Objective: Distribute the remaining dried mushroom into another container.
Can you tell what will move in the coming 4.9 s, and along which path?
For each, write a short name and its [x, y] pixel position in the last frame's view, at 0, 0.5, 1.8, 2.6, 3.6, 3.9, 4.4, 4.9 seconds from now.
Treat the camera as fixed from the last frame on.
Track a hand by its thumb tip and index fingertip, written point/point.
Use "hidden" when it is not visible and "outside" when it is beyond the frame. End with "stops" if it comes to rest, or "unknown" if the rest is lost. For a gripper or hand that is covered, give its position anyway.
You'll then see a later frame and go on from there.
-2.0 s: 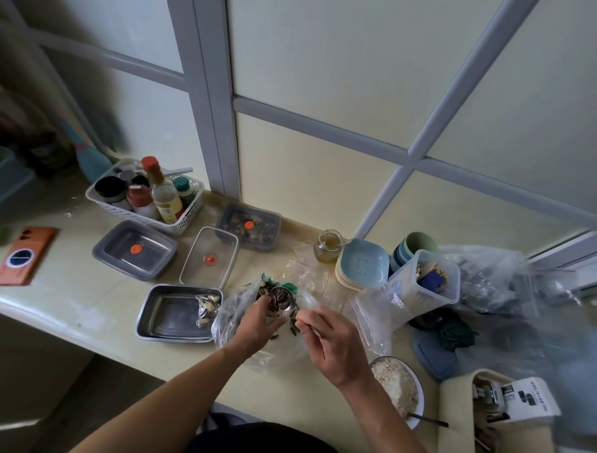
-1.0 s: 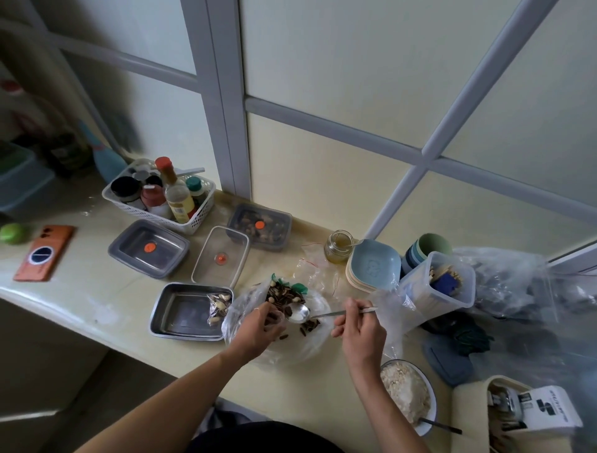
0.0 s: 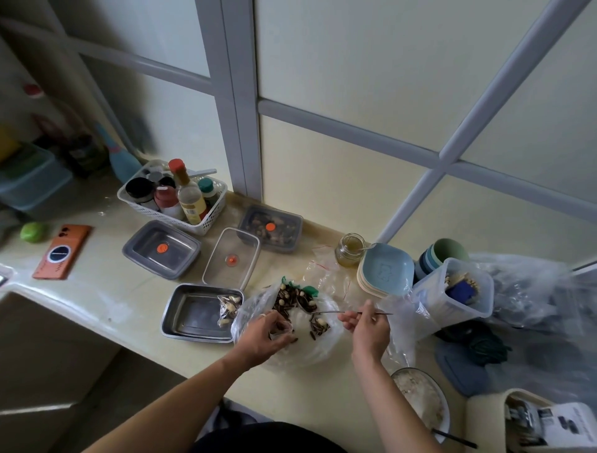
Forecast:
long metal spoon: [341, 313] [338, 315] [323, 332] [347, 327] [337, 343] stops
small clear zip bag: [279, 333] [286, 332] [293, 324] [286, 324] [285, 341] [285, 337] [292, 336] [294, 332]
left hand: [294, 334]/[286, 329] [298, 344]/[290, 331] [301, 333]/[296, 324] [296, 333]/[293, 322] [289, 354]/[290, 334] [294, 347]/[289, 333] [279, 344]/[292, 337] [293, 330]/[291, 328]
right hand: [371, 302]/[356, 312] [361, 313]/[348, 316] [330, 335]/[325, 334] [371, 323]/[355, 329] [300, 343]/[301, 337] [297, 324]/[300, 331] [303, 329]/[299, 329] [307, 327]/[305, 326]

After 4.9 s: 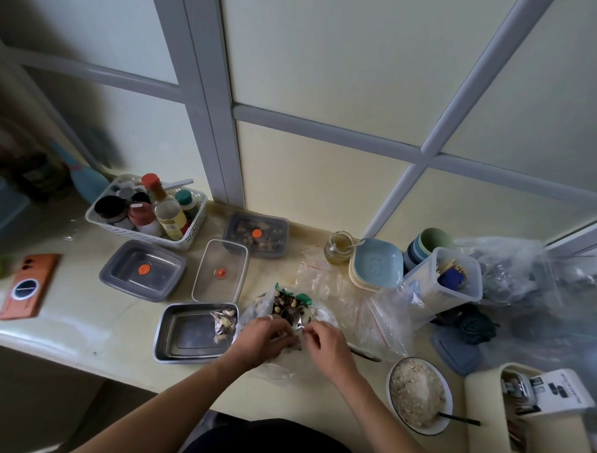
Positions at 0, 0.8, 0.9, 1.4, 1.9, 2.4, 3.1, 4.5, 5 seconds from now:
small clear zip bag: [295, 340] [290, 329] [285, 327] [283, 332] [280, 334] [282, 329] [281, 328] [278, 324] [277, 324]
left hand: [294, 339]/[292, 336] [284, 310]/[291, 313] [281, 307]/[289, 311] [283, 315]/[283, 317] [281, 314]/[282, 316] [282, 311]/[284, 315] [283, 309]/[284, 313] [281, 303]/[282, 310] [281, 304]/[281, 311]
right hand: [307, 332]/[305, 331] [301, 312]/[297, 315] [299, 312]/[296, 315] [293, 314]/[292, 315] [293, 315]/[289, 318] [293, 309]/[291, 314] [294, 309]/[293, 311] [288, 310]/[288, 312] [288, 308]/[287, 314]

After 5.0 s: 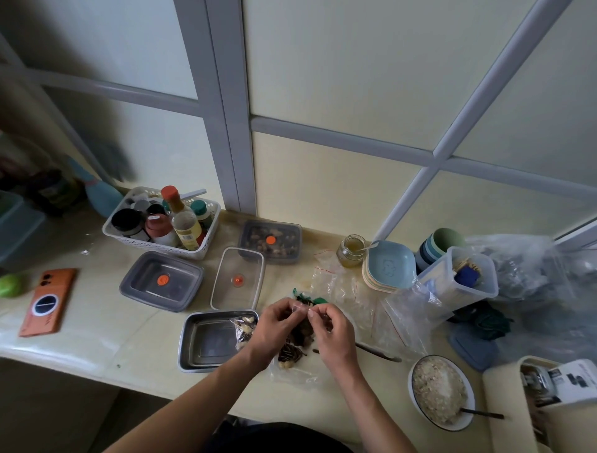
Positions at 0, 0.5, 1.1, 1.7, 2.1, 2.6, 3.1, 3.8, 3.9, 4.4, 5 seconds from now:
small clear zip bag: [302, 328] [299, 328] [297, 328] [294, 334] [295, 333] [282, 337] [240, 336] [218, 332] [216, 330] [225, 328] [229, 325]
left hand: [305, 309]/[306, 316] [308, 311]/[307, 317] [305, 312]/[304, 319] [300, 316]/[299, 324] [292, 311]/[302, 318] [283, 319]/[282, 324] [248, 352]/[247, 322] [211, 337]/[210, 335] [213, 337]/[211, 330] [230, 337]/[227, 325] [245, 334]/[237, 324]
right hand: [311, 312]/[311, 318] [313, 314]/[312, 321] [309, 315]/[310, 321] [312, 320]/[312, 328] [310, 320]/[310, 325] [292, 322]/[289, 325] [263, 325]/[251, 322] [230, 336]/[221, 317] [231, 336]/[224, 317] [271, 326]/[268, 324] [354, 315]/[350, 309]

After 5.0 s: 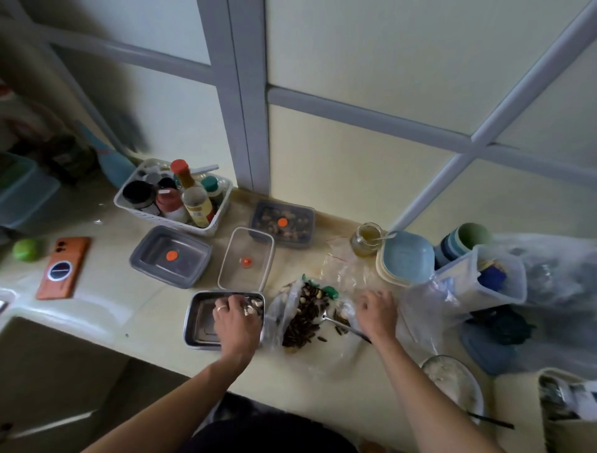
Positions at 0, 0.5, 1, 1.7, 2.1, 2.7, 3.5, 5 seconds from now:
small clear zip bag: [354, 283] [347, 281] [368, 292] [359, 315] [346, 332] [326, 331] [326, 334] [327, 340]
left hand: [250, 316]/[243, 306] [280, 317]/[286, 313] [315, 316]/[325, 310] [351, 309]/[353, 310] [333, 329]/[338, 335] [328, 335]/[326, 329] [325, 339]/[323, 331] [340, 359]/[335, 319]
right hand: [364, 306]/[360, 300] [361, 290]/[353, 284] [388, 302]/[393, 293] [382, 311]/[375, 322] [366, 319]/[358, 332] [329, 327]/[334, 328] [332, 333]/[330, 330] [336, 333]/[333, 341]

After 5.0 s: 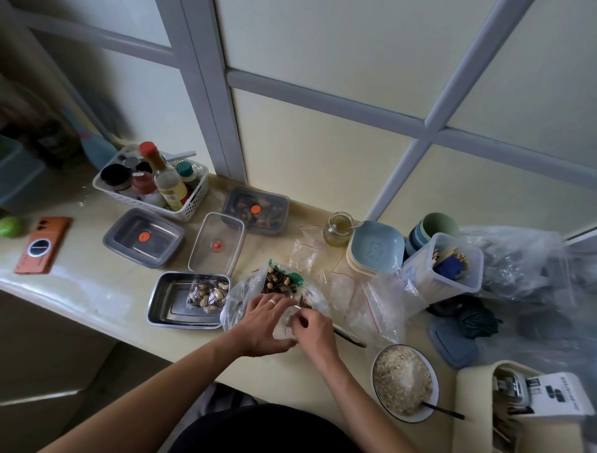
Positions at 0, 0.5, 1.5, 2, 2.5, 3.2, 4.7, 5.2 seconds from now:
long metal spoon: [336, 332] [336, 332] [319, 321] [295, 306] [275, 298] [295, 312] [333, 291] [299, 293]
small clear zip bag: [285, 324] [282, 320] [264, 313] [250, 294] [260, 286] [245, 292] [283, 308] [283, 300]
left hand: [293, 341]/[295, 303] [291, 333]/[278, 313] [264, 313]/[260, 310] [248, 292]/[247, 295] [269, 281]/[274, 284] [252, 300]/[248, 296] [294, 317]/[281, 301] [298, 299]/[283, 291]
right hand: [293, 317]/[290, 325] [305, 318]/[294, 317] [330, 334]/[328, 329] [318, 294]/[313, 309] [307, 290]/[301, 300] [328, 302]/[315, 304] [351, 271]/[336, 286] [303, 290]/[300, 292]

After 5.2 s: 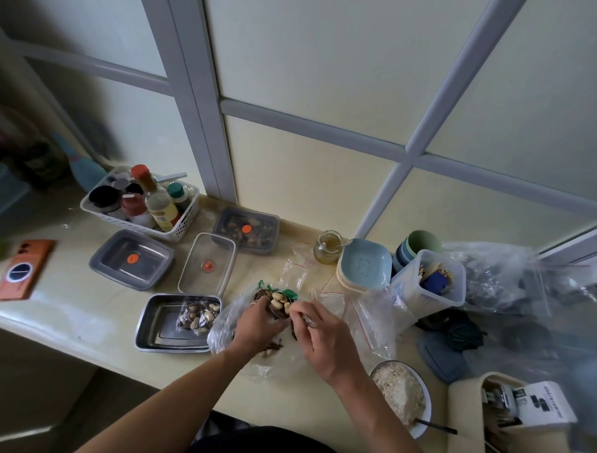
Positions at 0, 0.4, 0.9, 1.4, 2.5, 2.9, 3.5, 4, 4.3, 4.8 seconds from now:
long metal spoon: [300, 313] [298, 312] [297, 312] [295, 315] [316, 324] [309, 318] [315, 311] [320, 309] [316, 316] [312, 318]
small clear zip bag: [276, 319] [275, 319] [275, 317] [274, 315] [253, 310] [260, 324] [258, 330] [267, 317] [276, 317] [278, 317]
left hand: [291, 318]/[276, 310] [288, 315]/[273, 311] [287, 313]/[274, 307] [286, 311]/[278, 304] [261, 313]/[258, 309] [263, 330]/[261, 328] [264, 330]/[258, 325] [268, 322]/[265, 316] [283, 318]/[272, 312] [285, 319]/[277, 315]
right hand: [297, 309]/[294, 311] [301, 310]/[296, 308] [300, 310]/[296, 306] [296, 313]/[292, 310] [337, 313]/[321, 328] [331, 308]/[320, 317] [328, 310]/[317, 314] [337, 307]/[322, 311] [330, 313]/[319, 315] [319, 323]/[311, 315]

